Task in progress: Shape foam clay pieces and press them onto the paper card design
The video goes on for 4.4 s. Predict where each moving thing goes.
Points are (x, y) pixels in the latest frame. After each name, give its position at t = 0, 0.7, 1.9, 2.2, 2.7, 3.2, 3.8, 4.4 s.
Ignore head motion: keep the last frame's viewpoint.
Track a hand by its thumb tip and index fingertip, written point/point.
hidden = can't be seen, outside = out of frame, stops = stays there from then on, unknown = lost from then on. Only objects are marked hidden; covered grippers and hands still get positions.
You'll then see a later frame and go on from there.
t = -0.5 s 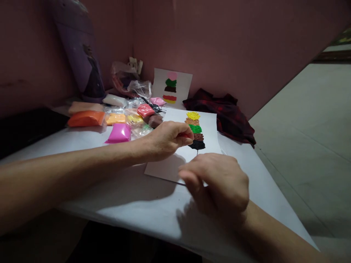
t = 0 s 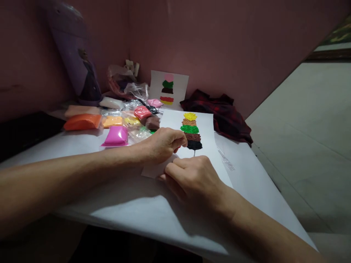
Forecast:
small red foam clay piece: (183, 137) (178, 136) (183, 140) (179, 136) (185, 139) (186, 145) (183, 143) (188, 139)
thin metal sculpting tool: (195, 153) (195, 154) (195, 154) (193, 160) (188, 172) stops
left hand: (183, 140)/(184, 149) (184, 140)/(187, 138) (187, 144)/(190, 143) (185, 138)/(183, 143) (194, 134)/(192, 136) (197, 134)/(186, 145) (190, 135)/(180, 147) (191, 134)/(182, 146)
right hand: (162, 173)/(174, 180) (164, 177)/(167, 176) (165, 176)/(170, 179) (168, 162)/(181, 171) (179, 144)/(189, 140) (190, 143)/(188, 146) (182, 145)/(185, 143) (191, 138)/(188, 144)

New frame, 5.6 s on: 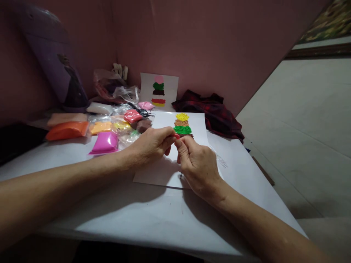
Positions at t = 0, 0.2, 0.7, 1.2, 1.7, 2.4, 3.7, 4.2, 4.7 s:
small red foam clay piece: (177, 137) (177, 137) (178, 140) (175, 143) (176, 144) (177, 144) (177, 139) stops
left hand: (175, 138)/(173, 145) (174, 140)/(173, 147) (171, 145)/(174, 147) (168, 148)/(172, 149) (169, 148)/(172, 150) (168, 147)/(174, 150) (177, 140)/(174, 150) (181, 137)/(178, 147) (179, 141)/(176, 143)
right hand: (176, 139)/(178, 150) (174, 141)/(177, 151) (173, 143)/(176, 151) (172, 147)/(174, 153) (172, 148)/(177, 153) (172, 147)/(178, 154) (179, 143)/(177, 145) (184, 142)/(179, 143) (177, 141)/(177, 142)

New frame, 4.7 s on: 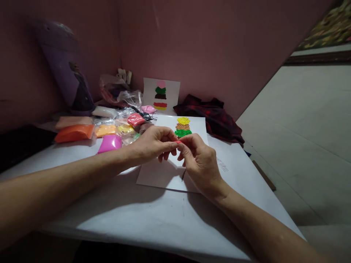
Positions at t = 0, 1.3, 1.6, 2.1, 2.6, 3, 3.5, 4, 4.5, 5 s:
left hand: (181, 145)/(178, 147) (179, 143)/(176, 146) (180, 141)/(176, 148) (183, 142)/(180, 147) (176, 136)/(176, 141) (173, 129)/(173, 134) (176, 136)/(178, 138) (175, 139)/(179, 141) (179, 143)/(180, 139) (177, 143)/(177, 142)

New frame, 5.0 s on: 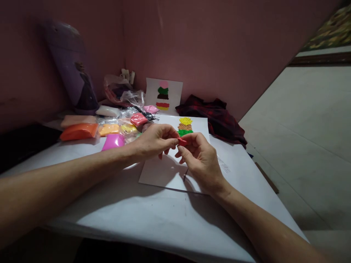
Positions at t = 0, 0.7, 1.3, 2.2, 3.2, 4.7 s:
left hand: (180, 142)/(180, 142) (176, 136)/(175, 136) (181, 141)/(178, 144) (182, 144)/(182, 144) (180, 139)/(179, 140) (184, 145)/(185, 137)
right hand: (178, 146)/(182, 141) (187, 138)/(188, 141) (183, 141)/(184, 141) (184, 138)/(185, 143) (191, 136)/(193, 139) (184, 141)/(184, 143)

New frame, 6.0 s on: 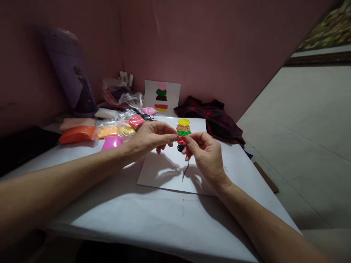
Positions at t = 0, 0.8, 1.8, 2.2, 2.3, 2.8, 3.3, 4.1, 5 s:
left hand: (180, 138)/(177, 137) (182, 141)/(176, 147) (182, 143)/(179, 145) (182, 141)/(177, 146) (178, 138)/(175, 143) (183, 142)/(180, 144) (179, 140)/(176, 144) (181, 144)/(176, 149) (180, 142)/(178, 148)
right hand: (185, 137)/(186, 139) (177, 146)/(177, 144) (178, 143)/(176, 143) (178, 143)/(178, 145) (179, 143)/(180, 145) (183, 139)/(179, 143) (179, 143)/(179, 145) (176, 144)/(177, 145) (177, 145)/(178, 145)

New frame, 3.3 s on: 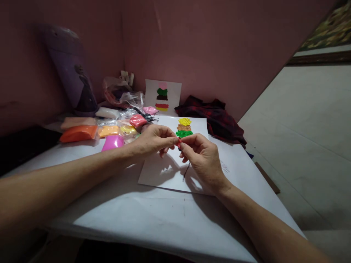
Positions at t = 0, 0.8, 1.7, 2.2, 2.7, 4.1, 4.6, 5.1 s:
thin metal sculpting tool: (186, 172) (186, 172) (185, 172) (185, 174) (186, 172) (184, 175) (184, 177) (184, 179)
left hand: (180, 139)/(176, 143) (181, 144)/(177, 148) (180, 142)/(179, 148) (181, 144)/(176, 150) (177, 136)/(176, 142) (180, 146)/(178, 150) (179, 149)/(176, 153) (176, 152)/(174, 155)
right hand: (180, 143)/(180, 144) (177, 144)/(178, 145) (178, 145)/(178, 144) (178, 148)/(179, 148) (182, 145)/(181, 145) (177, 148)/(177, 149) (178, 152)/(176, 153) (179, 155)/(177, 157)

